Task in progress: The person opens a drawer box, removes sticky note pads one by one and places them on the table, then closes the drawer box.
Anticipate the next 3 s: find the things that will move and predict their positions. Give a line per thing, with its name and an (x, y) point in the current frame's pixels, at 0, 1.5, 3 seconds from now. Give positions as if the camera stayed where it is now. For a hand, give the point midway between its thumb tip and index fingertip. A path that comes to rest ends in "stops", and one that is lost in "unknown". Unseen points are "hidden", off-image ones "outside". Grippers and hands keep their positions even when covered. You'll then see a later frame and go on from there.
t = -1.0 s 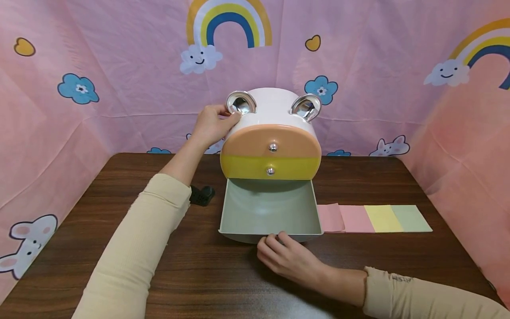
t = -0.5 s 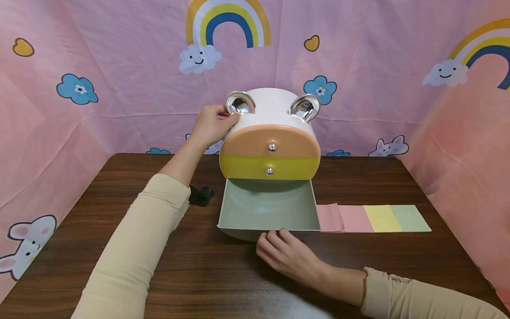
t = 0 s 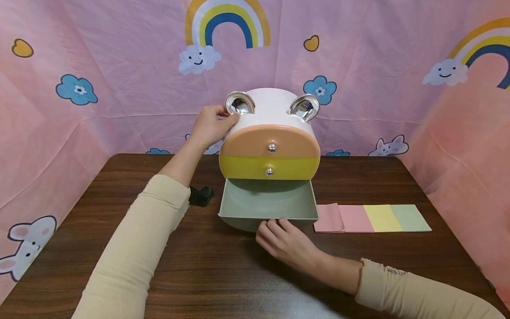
green plastic drawer: (268, 206) (268, 189) (267, 185)
right hand: (257, 232) (257, 203) (257, 191)

